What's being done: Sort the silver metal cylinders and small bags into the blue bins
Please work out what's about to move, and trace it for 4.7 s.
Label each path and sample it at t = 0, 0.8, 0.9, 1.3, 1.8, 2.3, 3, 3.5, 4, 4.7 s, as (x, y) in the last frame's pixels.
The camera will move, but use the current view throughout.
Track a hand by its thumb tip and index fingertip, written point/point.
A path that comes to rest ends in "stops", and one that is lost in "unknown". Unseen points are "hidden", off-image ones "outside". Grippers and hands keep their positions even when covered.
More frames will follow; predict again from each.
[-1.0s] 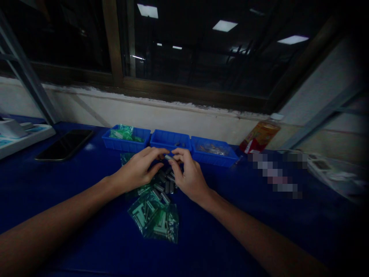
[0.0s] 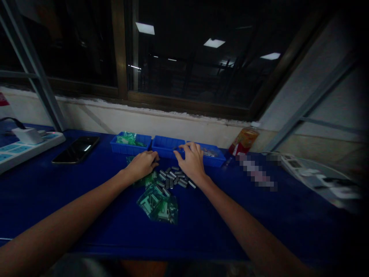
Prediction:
silver metal cylinder: hidden (162, 156) (161, 157) (169, 148) hidden hidden hidden hidden hidden hidden
silver metal cylinder: hidden hidden hidden hidden hidden hidden hidden hidden (163, 163) (159, 153)
left hand: (156, 162)/(158, 160) (159, 159)/(163, 156) (158, 157)/(161, 157) (158, 160)/(162, 157) (158, 169)/(160, 169) (158, 165)/(159, 165) (159, 165)/(160, 165) (159, 166)/(161, 165) (162, 166)/(163, 165) (157, 154)/(157, 153)
right hand: (175, 152)/(179, 148) (163, 157)/(163, 163) (161, 158)/(162, 159) (170, 148)/(171, 149) (170, 152)/(175, 149) (171, 155)/(175, 149) (171, 156)/(174, 149) (169, 158)/(173, 150) (168, 160)/(171, 150) (163, 159)/(160, 151)

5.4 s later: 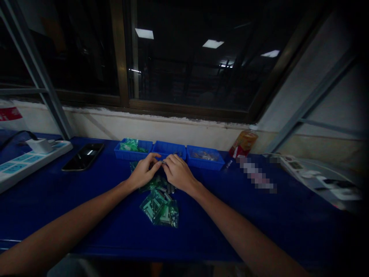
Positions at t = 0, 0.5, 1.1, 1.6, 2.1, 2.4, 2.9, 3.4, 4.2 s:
silver metal cylinder: (161, 161) (161, 161) (161, 162) (161, 162) (161, 161) (161, 160) (179, 150) hidden hidden
left hand: (160, 162)/(161, 157) (159, 164)/(162, 161) (159, 164)/(160, 163) (158, 161)/(158, 165) (159, 165)/(161, 159) (159, 162)/(161, 160) (167, 171)/(169, 171) (162, 171)/(161, 168) (157, 170)/(158, 169)
right hand: (164, 164)/(163, 165) (162, 165)/(162, 166) (161, 165)/(161, 164) (161, 167)/(160, 163) (163, 162)/(164, 168) (163, 162)/(162, 165) (178, 150)/(181, 153) (166, 163)/(168, 163) (165, 170)/(162, 170)

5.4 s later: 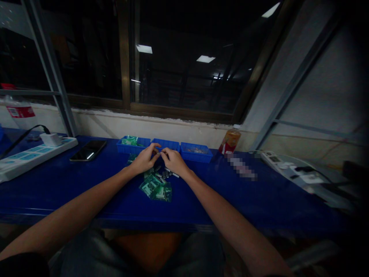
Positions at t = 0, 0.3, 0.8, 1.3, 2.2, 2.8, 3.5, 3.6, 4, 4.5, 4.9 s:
left hand: (160, 155)/(162, 148) (157, 151)/(159, 153) (159, 153)/(161, 149) (162, 153)/(159, 153) (158, 155)/(159, 155) (157, 154)/(159, 154) (159, 155)/(160, 153) (158, 154)/(159, 153) (158, 152)/(156, 159) (158, 154)/(159, 151) (157, 151)/(157, 154)
right hand: (162, 153)/(161, 155) (161, 155)/(161, 148) (164, 150)/(162, 155) (165, 150)/(164, 148) (159, 161)/(159, 158) (160, 156)/(161, 157) (161, 153)/(162, 159) (160, 154)/(161, 157) (161, 156)/(159, 154) (162, 153)/(161, 156) (161, 155)/(159, 153)

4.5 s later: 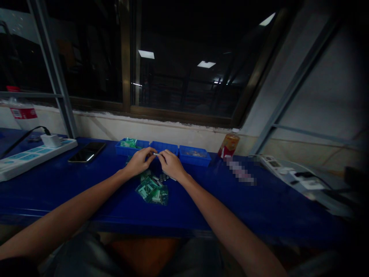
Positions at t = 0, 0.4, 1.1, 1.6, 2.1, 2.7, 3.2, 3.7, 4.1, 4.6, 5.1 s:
silver metal cylinder: (156, 154) (158, 154) (163, 149) hidden hidden hidden hidden hidden hidden hidden hidden
left hand: (155, 156)/(157, 154) (154, 154)/(155, 157) (156, 159)/(157, 156) (158, 171)/(158, 170) (154, 164)/(154, 164) (153, 161)/(156, 161) (155, 159)/(157, 161) (154, 159)/(157, 157) (154, 157)/(155, 158) (154, 158)/(156, 155) (155, 157)/(152, 163)
right hand: (159, 155)/(158, 159) (158, 158)/(157, 155) (164, 150)/(164, 150) (160, 154)/(162, 155) (154, 161)/(155, 161) (156, 162)/(156, 159) (157, 162)/(157, 158) (158, 158)/(159, 160) (157, 161)/(157, 157) (159, 157)/(159, 160) (158, 161)/(157, 158)

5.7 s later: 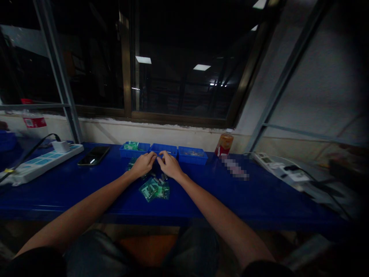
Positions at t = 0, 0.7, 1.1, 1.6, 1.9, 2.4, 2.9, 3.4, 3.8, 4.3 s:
silver metal cylinder: (158, 156) (175, 152) hidden hidden hidden hidden hidden hidden hidden hidden
left hand: (156, 157)/(157, 158) (163, 171)/(162, 168) (158, 169)/(154, 165) (154, 157)/(154, 161) (154, 157)/(153, 163) (156, 159)/(157, 157) (156, 158)/(157, 158) (155, 158)/(155, 163) stops
right hand: (159, 158)/(159, 155) (176, 152)/(176, 153) (165, 154)/(165, 155) (157, 165)/(157, 158) (157, 163)/(157, 160) (159, 158)/(160, 163) (161, 160)/(159, 161) (160, 162)/(158, 162) stops

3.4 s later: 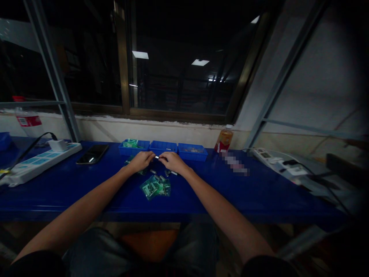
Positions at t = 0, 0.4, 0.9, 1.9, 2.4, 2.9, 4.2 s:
silver metal cylinder: (157, 157) (158, 157) (157, 158) (159, 154) (190, 141) (176, 147) hidden
silver metal cylinder: hidden hidden hidden hidden hidden (156, 166) (159, 158)
left hand: (155, 155)/(155, 160) (157, 156)/(155, 163) (155, 154)/(153, 162) (156, 153)/(155, 160) (152, 174)/(156, 170) (155, 166)/(154, 167) (157, 160)/(160, 160)
right hand: (160, 159)/(158, 160) (159, 159)/(158, 158) (158, 159)/(157, 159) (159, 156)/(157, 155) (192, 142)/(192, 142) (175, 148)/(176, 149) (161, 155)/(162, 160)

